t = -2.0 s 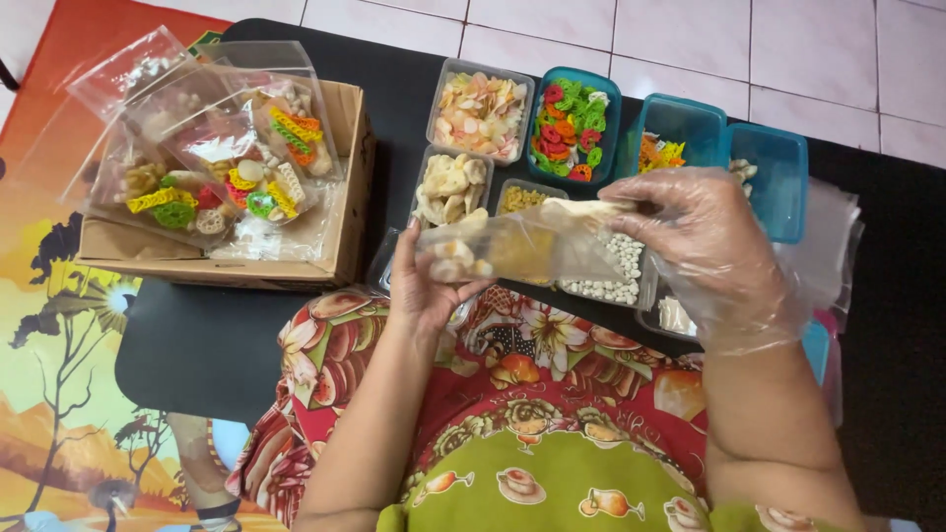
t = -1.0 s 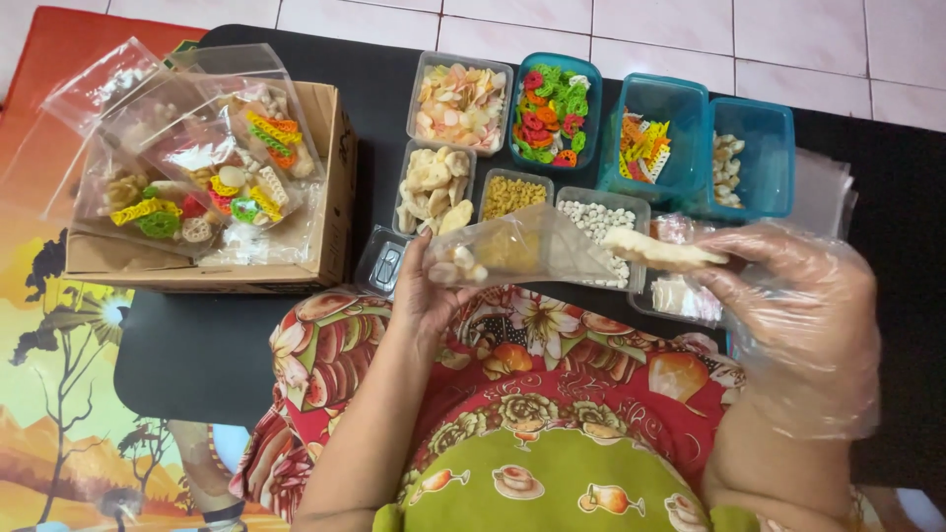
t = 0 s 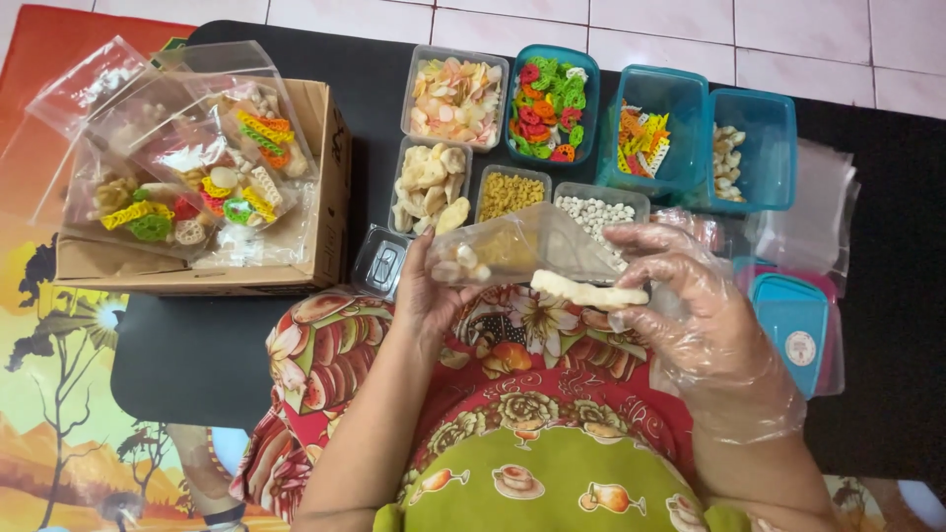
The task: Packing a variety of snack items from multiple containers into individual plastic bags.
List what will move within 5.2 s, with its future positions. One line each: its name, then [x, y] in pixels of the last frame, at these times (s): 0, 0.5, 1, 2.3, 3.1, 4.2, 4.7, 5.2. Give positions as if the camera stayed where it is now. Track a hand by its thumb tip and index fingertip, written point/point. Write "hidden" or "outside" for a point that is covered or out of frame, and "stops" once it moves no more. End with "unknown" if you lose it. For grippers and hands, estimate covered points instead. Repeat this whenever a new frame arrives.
clear plastic bag with small snack pieces: [523, 248] [523, 253] [528, 257] [528, 262] [531, 256] [535, 266] [535, 287] [532, 292]
long cream-colored cracker: [587, 291] [578, 305] [599, 317] [576, 248] [576, 252] [557, 276] [525, 297] [523, 301]
left hand: [428, 232]/[452, 233] [431, 230]/[455, 237] [434, 225]/[453, 237] [439, 232]/[460, 239] [444, 226]/[459, 244] [464, 255]/[471, 260] [462, 262]/[465, 260] [464, 269]/[475, 261]
right hand: [614, 324]/[621, 300] [609, 329]/[611, 310] [644, 326]/[634, 305] [607, 267]/[610, 237] [621, 258]/[615, 240] [625, 274]/[622, 255] [581, 318]/[572, 248] [557, 319]/[554, 268]

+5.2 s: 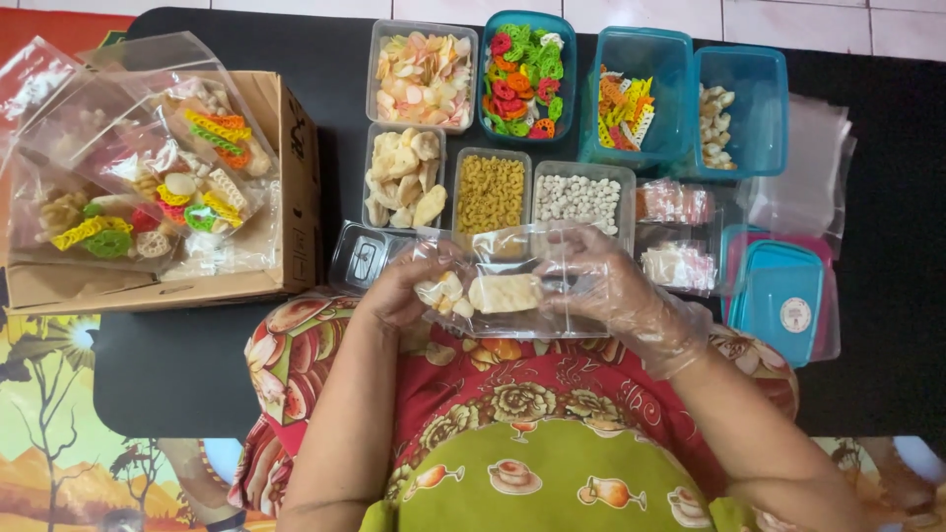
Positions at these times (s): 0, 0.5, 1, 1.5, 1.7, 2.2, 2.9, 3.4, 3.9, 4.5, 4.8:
clear plastic bag with small snack pieces: [514, 282] [518, 286] [516, 279] [521, 261] [518, 259] [520, 261] [538, 243] [528, 239] [517, 241] stops
long cream-colored cracker: [506, 293] [506, 296] [506, 284] [536, 251] [533, 255] [543, 253] [565, 236] [539, 241] [514, 244] stops
left hand: [443, 262]/[455, 252] [448, 268]/[463, 255] [446, 261]/[461, 246] [448, 260]/[448, 238] [456, 266]/[449, 231] [406, 251]/[422, 198] [456, 280]/[441, 222] [465, 268]/[444, 215] [471, 255]/[455, 227] [476, 254]/[455, 236] [477, 255]/[457, 237]
right hand: [541, 311]/[535, 257] [536, 303]/[538, 271] [541, 290]/[547, 276] [557, 264]/[563, 248] [556, 265]/[569, 250] [579, 278]/[588, 260] [598, 258]/[612, 243] [572, 248]/[579, 236] [553, 270]/[556, 231] [540, 274]/[554, 231] [536, 272]/[548, 236]

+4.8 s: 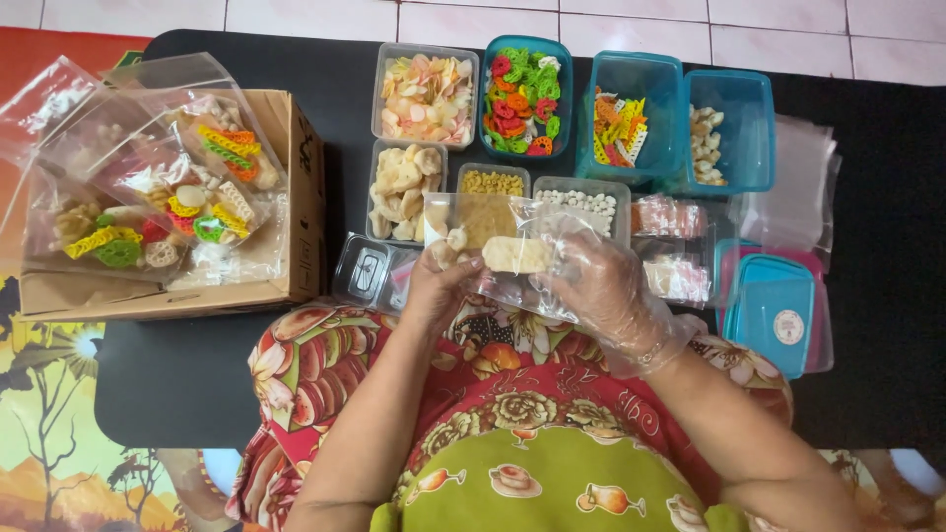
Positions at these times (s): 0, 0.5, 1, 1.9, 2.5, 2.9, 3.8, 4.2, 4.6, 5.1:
clear plastic bag with small snack pieces: [514, 251] [511, 254] [511, 257] [506, 256] [506, 255] [505, 250] [491, 255] [498, 259] [506, 259] [510, 266]
long cream-colored cracker: [517, 254] [513, 254] [508, 247] [505, 250] [507, 245] [503, 249] [489, 247] [493, 251] [503, 249] [505, 257]
left hand: [478, 263]/[458, 245] [477, 262]/[458, 243] [480, 265]/[464, 245] [485, 262]/[468, 244] [483, 258]/[432, 244] [448, 242]/[445, 242] [473, 254]/[454, 250] [472, 254]/[456, 253] [478, 257]/[460, 252] [480, 262]/[466, 259]
right hand: [536, 278]/[547, 243] [522, 284]/[550, 258] [524, 277]/[548, 276] [519, 286]/[543, 280] [521, 277]/[540, 272] [516, 284]/[541, 278] [501, 285]/[528, 286] [526, 286]/[534, 281] [564, 288]/[566, 278] [515, 322]/[506, 302]

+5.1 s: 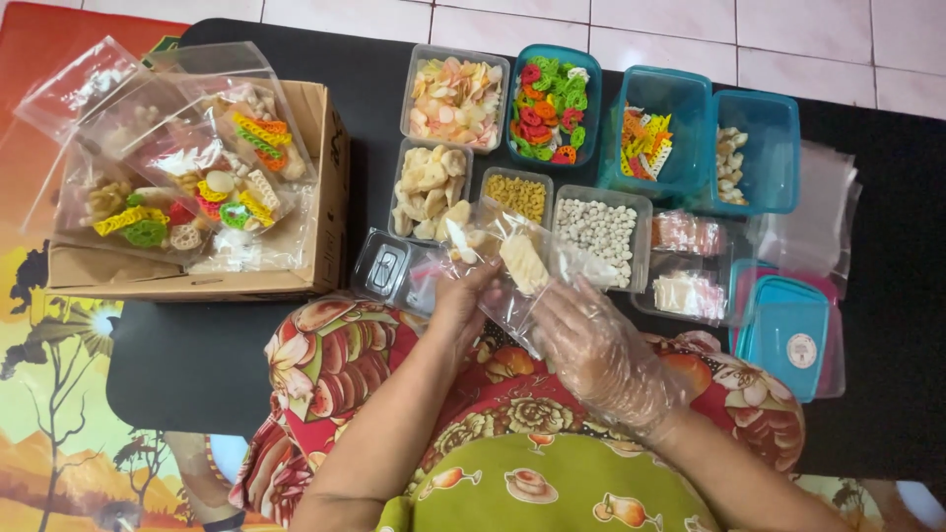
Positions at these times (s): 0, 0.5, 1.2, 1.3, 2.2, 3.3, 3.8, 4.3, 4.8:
clear plastic bag with small snack pieces: [528, 272] [523, 276] [519, 279] [522, 279] [533, 286] [545, 317] [550, 322] stops
long cream-colored cracker: [523, 263] [526, 261] [508, 237] [509, 237] [508, 239] [514, 279] [518, 286] [524, 286] [512, 281]
left hand: [495, 267]/[481, 263] [504, 271]/[487, 265] [515, 265]/[496, 262] [515, 268]/[497, 265] [528, 273]/[517, 275] [493, 284]/[505, 274] [498, 299]/[508, 275] [510, 294]/[514, 265] [505, 292]/[509, 265]
right hand: [534, 326]/[526, 306] [540, 326]/[518, 306] [530, 333]/[508, 285] [527, 329]/[513, 284] [523, 323]/[525, 263] [554, 385]/[538, 340] [551, 382]/[516, 349] [527, 385]/[518, 329] [529, 372]/[517, 329]

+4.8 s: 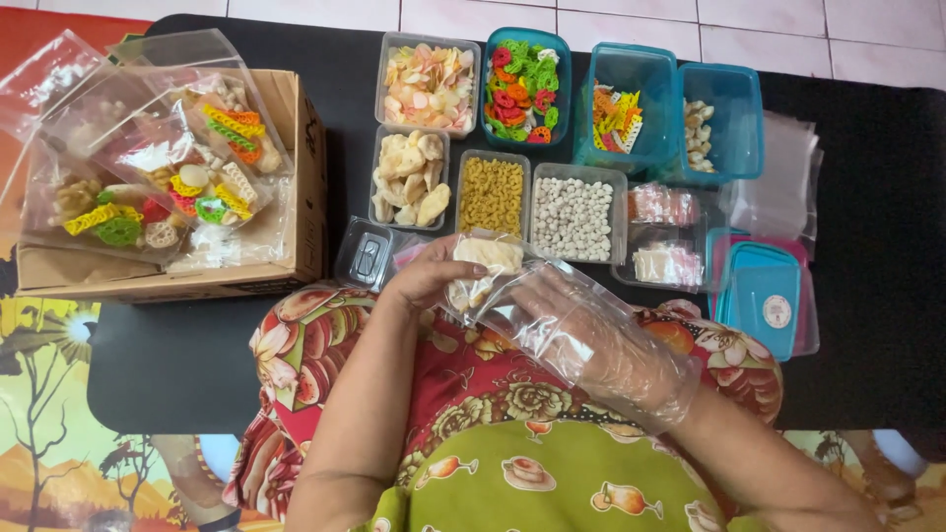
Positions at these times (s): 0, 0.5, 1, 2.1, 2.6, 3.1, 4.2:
clear plastic bag with small snack pieces: [529, 296] [529, 276] [527, 242] [590, 267] [589, 258] [578, 262] [535, 271]
long cream-colored cracker: [489, 257] [478, 243] [469, 230] [519, 309] [514, 302] [510, 313] [454, 300]
left hand: [484, 272]/[487, 246] [465, 252]/[469, 237] [459, 249]/[454, 229] [512, 351]/[526, 306] [518, 327]/[521, 292] [505, 351]/[514, 287] [459, 332]/[441, 307]
right hand: [508, 339]/[494, 300] [601, 332]/[583, 309] [596, 290]/[599, 279] [681, 257]/[680, 245] [689, 276]/[694, 264] [671, 259]/[682, 244] [600, 306]/[591, 286]

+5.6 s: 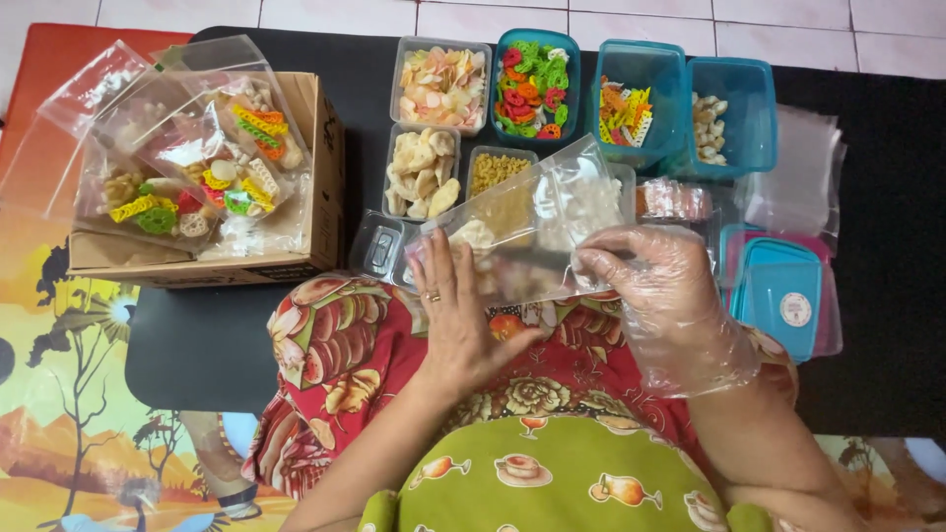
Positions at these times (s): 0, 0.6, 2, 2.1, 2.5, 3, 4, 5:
clear plastic bag with small snack pieces: [520, 233] [549, 233] [569, 216] [569, 215] [569, 218] [557, 222] [555, 222] [546, 233]
long cream-colored cracker: [467, 239] [484, 241] [506, 225] [508, 223] [506, 223] [502, 225] [499, 224] [488, 236]
left hand: [544, 331]/[463, 239] [475, 285]/[466, 240] [466, 229]/[464, 231] [472, 229]/[469, 230] [478, 235]/[472, 233] [490, 250]/[475, 241] [465, 240]/[426, 226] [493, 253]/[483, 223]
right hand: [582, 257]/[583, 247] [612, 251]/[616, 243] [621, 246]/[625, 246] [622, 244]/[625, 245] [624, 245]/[625, 243] [603, 249]/[605, 244] [602, 250]/[603, 244] [598, 244]/[602, 221]

